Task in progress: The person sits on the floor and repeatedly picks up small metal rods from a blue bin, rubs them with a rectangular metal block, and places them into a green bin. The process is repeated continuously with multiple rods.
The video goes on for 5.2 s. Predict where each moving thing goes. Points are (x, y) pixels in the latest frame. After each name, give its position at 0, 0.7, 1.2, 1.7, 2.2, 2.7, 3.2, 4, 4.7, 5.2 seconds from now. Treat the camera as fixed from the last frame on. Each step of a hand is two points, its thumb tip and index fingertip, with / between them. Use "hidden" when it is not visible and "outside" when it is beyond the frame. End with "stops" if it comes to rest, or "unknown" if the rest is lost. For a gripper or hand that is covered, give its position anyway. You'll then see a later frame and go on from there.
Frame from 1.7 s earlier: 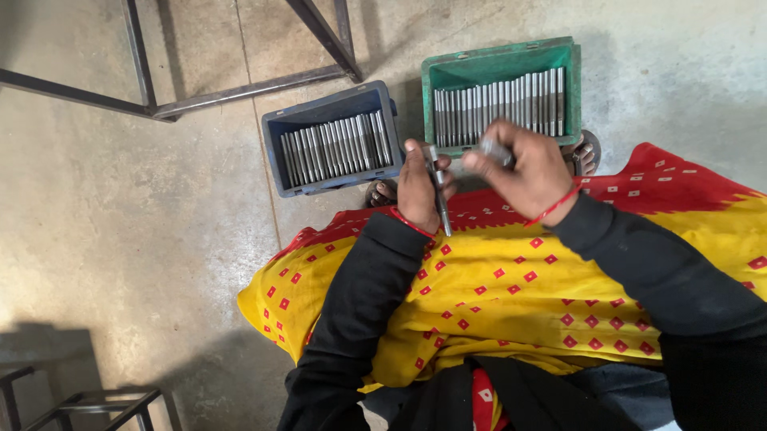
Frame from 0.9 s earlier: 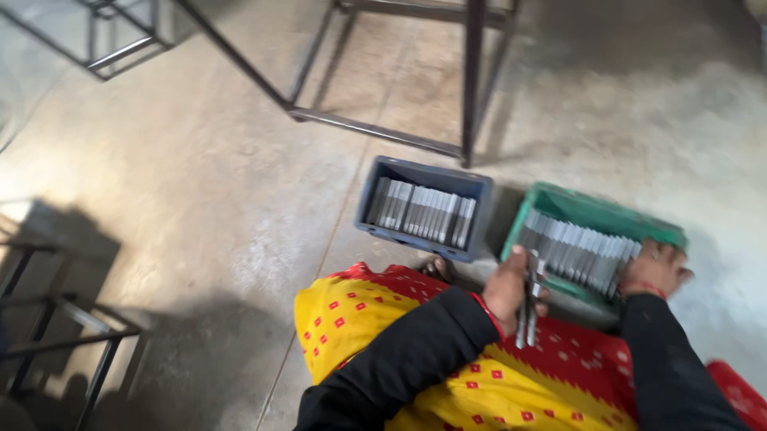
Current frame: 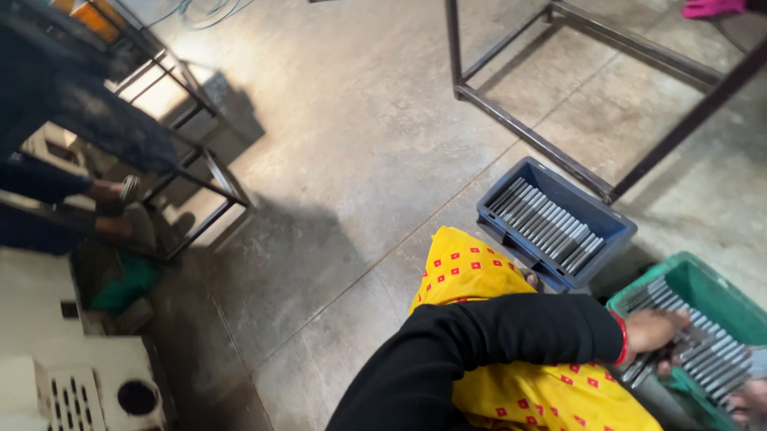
slotted flat metal gauge block: (686, 340) (711, 350) (667, 343) (622, 335) (644, 335) (619, 307) (634, 326) (637, 336) (651, 355) (672, 357)
bunch of steel rods: (647, 362) (653, 373) (639, 369) (592, 354) (590, 359) (616, 337) (603, 355) (598, 352) (607, 359) (625, 359)
left hand: (686, 312)/(693, 344) (712, 318)/(713, 346) (687, 303)/(689, 337) (636, 297)/(641, 327) (645, 306)/(647, 334) (617, 275)/(650, 308) (636, 298)/(644, 332) (649, 311)/(653, 327) (661, 320)/(659, 340) (683, 340)/(676, 343)
right hand: (704, 362)/(709, 351) (700, 355)/(711, 361) (704, 358)/(710, 345) (669, 366)/(672, 334) (625, 362)/(647, 360) (661, 361)/(672, 317) (645, 359)/(659, 338) (651, 338)/(659, 340) (678, 351)/(674, 348) (689, 360)/(691, 354)

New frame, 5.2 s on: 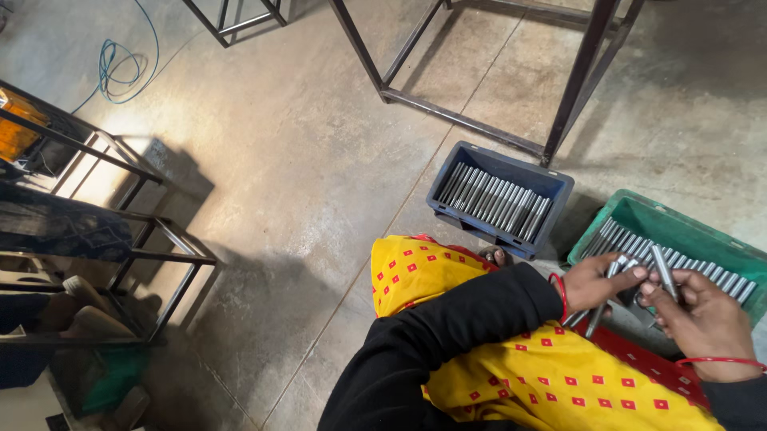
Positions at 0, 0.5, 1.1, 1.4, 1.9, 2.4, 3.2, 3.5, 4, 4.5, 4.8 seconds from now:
slotted flat metal gauge block: (639, 291) (589, 280) (615, 287) (619, 283) (606, 268) (613, 272) (649, 246) (617, 244) (568, 228) (549, 247) (605, 330)
bunch of steel rods: (599, 305) (566, 310) (568, 304) (574, 302) (575, 301) (581, 294) (625, 305) (613, 311) (634, 286) (622, 259) (646, 249)
left hand: (642, 272)/(639, 276) (590, 255)/(596, 272) (613, 265)/(607, 276) (612, 260)/(608, 276) (601, 248)/(604, 270) (610, 258)/(606, 264) (634, 242)/(631, 241) (608, 241)/(604, 241) (553, 207)/(564, 206) (538, 226)/(544, 230) (600, 310)/(603, 311)
right hand: (653, 290)/(654, 282) (627, 294)/(631, 276) (600, 305)/(628, 297) (596, 298)/(636, 302) (639, 293)/(659, 301) (614, 298)/(598, 285) (603, 308)/(604, 305) (595, 321)/(599, 311) (618, 287)/(616, 273) (610, 245)/(611, 241) (641, 232)/(654, 227)

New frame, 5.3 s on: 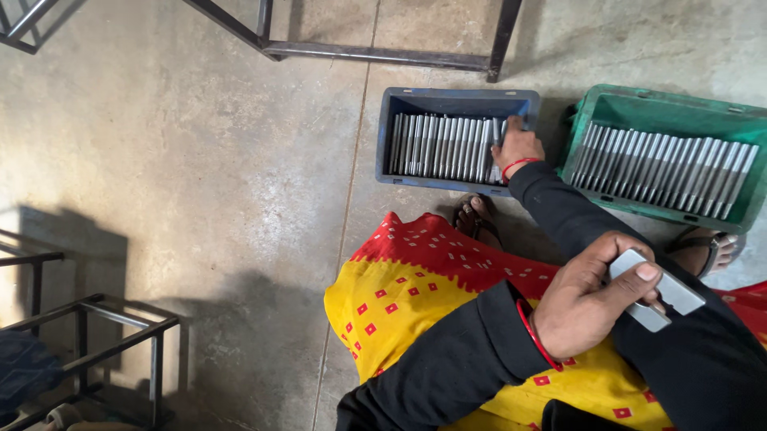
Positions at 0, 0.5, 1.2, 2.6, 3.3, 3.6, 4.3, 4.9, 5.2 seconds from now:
slotted flat metal gauge block: (654, 290) (658, 291) (646, 305) (659, 256) (628, 237) (609, 215) (606, 213) (578, 199) (596, 207)
bunch of steel rods: hidden hidden hidden (721, 101) (618, 253) (599, 205) (615, 193) (583, 225) (591, 235)
left hand: (650, 272)/(643, 281) (651, 276)/(647, 282) (646, 287)/(644, 286) (644, 217)/(649, 233) (616, 208)/(642, 217) (595, 179)/(618, 189) (591, 175)/(624, 177) (561, 167)/(583, 192) (578, 177)/(596, 196)
right hand: (492, 147)/(512, 122) (499, 173)/(474, 148) (606, 151)/(637, 120) outside/(739, 62) (649, 208)/(641, 182) (630, 199)/(616, 180) (614, 212)/(622, 203) (628, 230)/(629, 210) (613, 258)/(629, 225)

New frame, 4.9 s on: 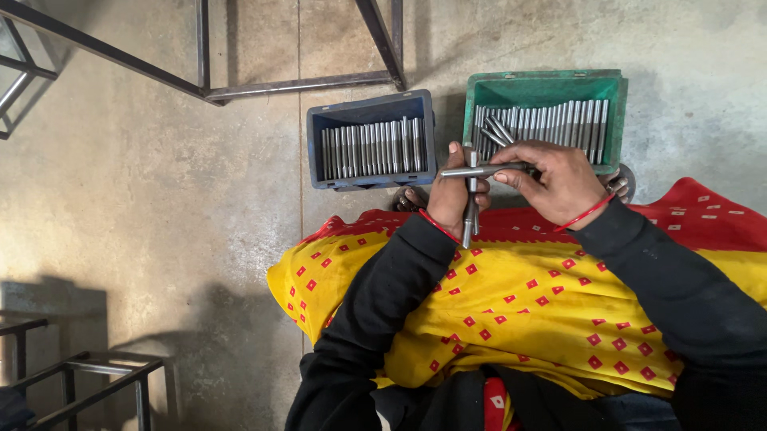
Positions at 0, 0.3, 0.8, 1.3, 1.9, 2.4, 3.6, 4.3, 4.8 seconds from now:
slotted flat metal gauge block: (471, 168) (482, 169) (466, 167) (471, 166) (475, 170) (481, 185) (493, 173) (448, 184) (447, 201)
bunch of steel rods: (473, 186) (477, 191) (483, 179) (478, 178) (522, 182) (518, 162) (508, 176) (539, 167) (518, 129)
left hand: (451, 143)/(474, 161) (459, 147)/(483, 161) (441, 143)/(470, 148) (454, 147)/(478, 172) (455, 140)/(477, 162) (461, 143)/(490, 163) (474, 148)/(489, 157) (426, 153)/(451, 158) (428, 167)/(452, 174)
right hand: (498, 179)/(497, 163) (487, 202)/(496, 174) (479, 193)/(491, 173) (494, 185)/(489, 167) (490, 177)/(514, 186) (530, 129)/(512, 145) (485, 197)/(492, 182) (524, 145)/(527, 143) (507, 104)/(506, 106)

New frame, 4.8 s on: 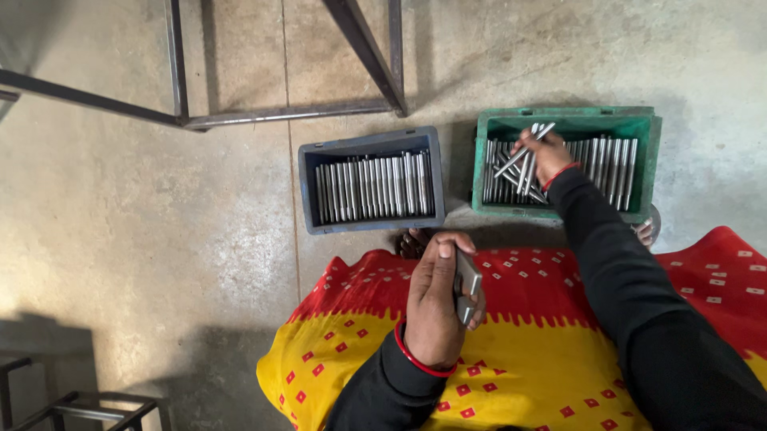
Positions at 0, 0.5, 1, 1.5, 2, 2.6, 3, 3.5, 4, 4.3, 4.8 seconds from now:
slotted flat metal gauge block: (467, 285) (543, 321) (550, 340) (553, 350) (544, 354) (512, 286) (545, 261) (502, 234) (521, 254) (511, 253) (473, 244)
bunch of steel rods: (529, 153) (494, 130) (429, 171) (426, 171) (426, 171) hidden hidden hidden hidden hidden hidden
bunch of steel rods: (515, 177) (515, 177) (515, 177) (515, 177) (515, 177) (511, 165) (519, 156) (591, 267) (576, 299) (590, 357) (564, 333)
left hand: (443, 243)/(471, 253) (520, 278)/(546, 289) (529, 293)/(554, 310) (536, 300)/(554, 322) (527, 304)/(550, 322) (491, 266)/(504, 256) (518, 242)/(533, 232) (485, 210)/(505, 223) (510, 219)/(532, 247) (495, 215)/(514, 243) (450, 209)/(481, 233)
right hand: (517, 128)/(516, 130) (479, 127)/(484, 114) (432, 162)/(432, 152) (428, 203)/(431, 199) (423, 184)/(414, 168) (511, 169)/(526, 147) (512, 151)/(528, 146) (574, 214)/(555, 199) (534, 273)/(543, 260) (531, 290)/(545, 270) (534, 259)/(519, 234)

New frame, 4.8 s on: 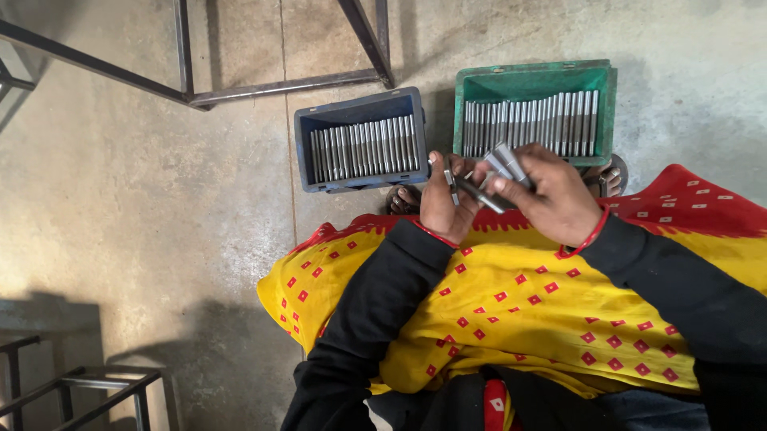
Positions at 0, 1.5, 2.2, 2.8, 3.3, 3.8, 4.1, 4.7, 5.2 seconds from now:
slotted flat metal gauge block: (451, 182) (502, 137) (526, 136) (517, 129) (509, 121) (515, 137) (516, 156) (504, 180) (502, 176)
bunch of steel rods: (499, 175) (496, 200) (491, 189) (486, 200) (491, 190) (491, 201) (487, 214) (472, 218) (478, 222)
left hand: (429, 150)/(457, 172) (476, 118)/(502, 127) (508, 117)/(535, 139) (494, 112)/(518, 118) (485, 112)/(505, 115) (491, 121)/(516, 132) (493, 136)/(521, 150) (483, 155)/(505, 166) (481, 152)/(501, 163)
right hand: (501, 183)/(488, 162) (543, 148)/(526, 128) (539, 138)/(552, 132) (538, 143)/(534, 137) (536, 164)/(527, 144) unknown

